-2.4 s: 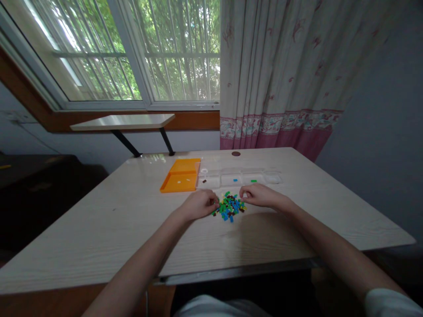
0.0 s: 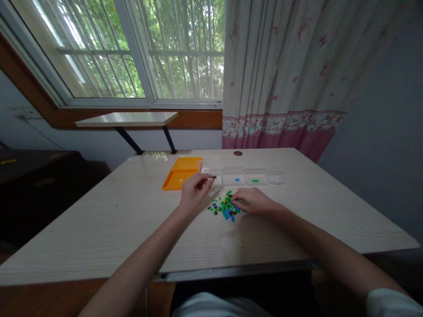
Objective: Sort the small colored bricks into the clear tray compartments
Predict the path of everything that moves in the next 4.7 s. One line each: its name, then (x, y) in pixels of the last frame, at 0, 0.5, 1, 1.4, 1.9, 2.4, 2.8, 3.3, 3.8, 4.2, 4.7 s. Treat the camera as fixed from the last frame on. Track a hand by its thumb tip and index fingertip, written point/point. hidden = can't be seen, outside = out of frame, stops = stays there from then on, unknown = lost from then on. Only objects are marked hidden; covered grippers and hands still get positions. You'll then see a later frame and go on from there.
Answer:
small brown brick: (214, 177) (214, 177) (206, 179) (203, 182) stops
small blue brick: hidden (238, 204) (238, 204) (232, 198) (229, 198) (228, 197) (229, 198) (241, 181) (248, 174) (248, 174) (239, 176)
left hand: (212, 180)/(213, 179) (212, 181)/(212, 179) (203, 177)/(201, 177) (224, 198)/(223, 195) (226, 201)/(226, 198) (226, 200)/(226, 198) (227, 201)/(226, 198) (220, 206)/(227, 204) (220, 213)/(226, 207) (221, 212)/(225, 207) (223, 200)/(224, 200)
right hand: (236, 202)/(232, 203) (241, 208)/(237, 206) (239, 205)/(237, 206) (232, 197)/(233, 199) (230, 199)/(230, 200) (231, 200)/(230, 196) (232, 200)/(230, 197) (244, 184)/(241, 182) (251, 179)/(248, 175) (251, 178)/(249, 174) (243, 175)/(242, 172)

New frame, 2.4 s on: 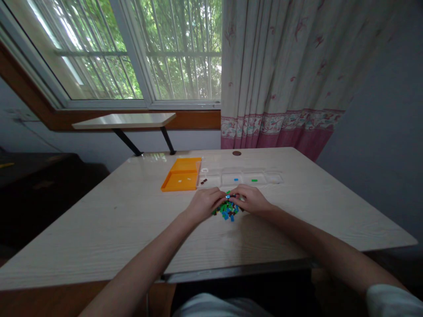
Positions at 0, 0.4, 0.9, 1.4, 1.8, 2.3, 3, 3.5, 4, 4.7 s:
small blue brick: (227, 197) (228, 198) (240, 181) (246, 174) (247, 174) (238, 176) stops
small green brick: hidden hidden hidden hidden hidden hidden (229, 194) (226, 193) (227, 194) (242, 177)
left hand: (225, 200)/(226, 198) (226, 201)/(226, 198) (220, 206)/(226, 204) (219, 214)/(226, 207) (220, 213)/(225, 207) (222, 201)/(224, 201) (227, 194)/(225, 194) (226, 192)/(222, 198) (226, 193)/(223, 198) (222, 197)/(231, 191)
right hand: (230, 200)/(229, 196) (232, 200)/(229, 197) (243, 184)/(240, 182) (249, 179)/(247, 175) (250, 178)/(248, 173) (242, 175)/(241, 172) (228, 198)/(228, 194) (230, 196)/(227, 192) (232, 196)/(229, 193) (248, 181)/(244, 177)

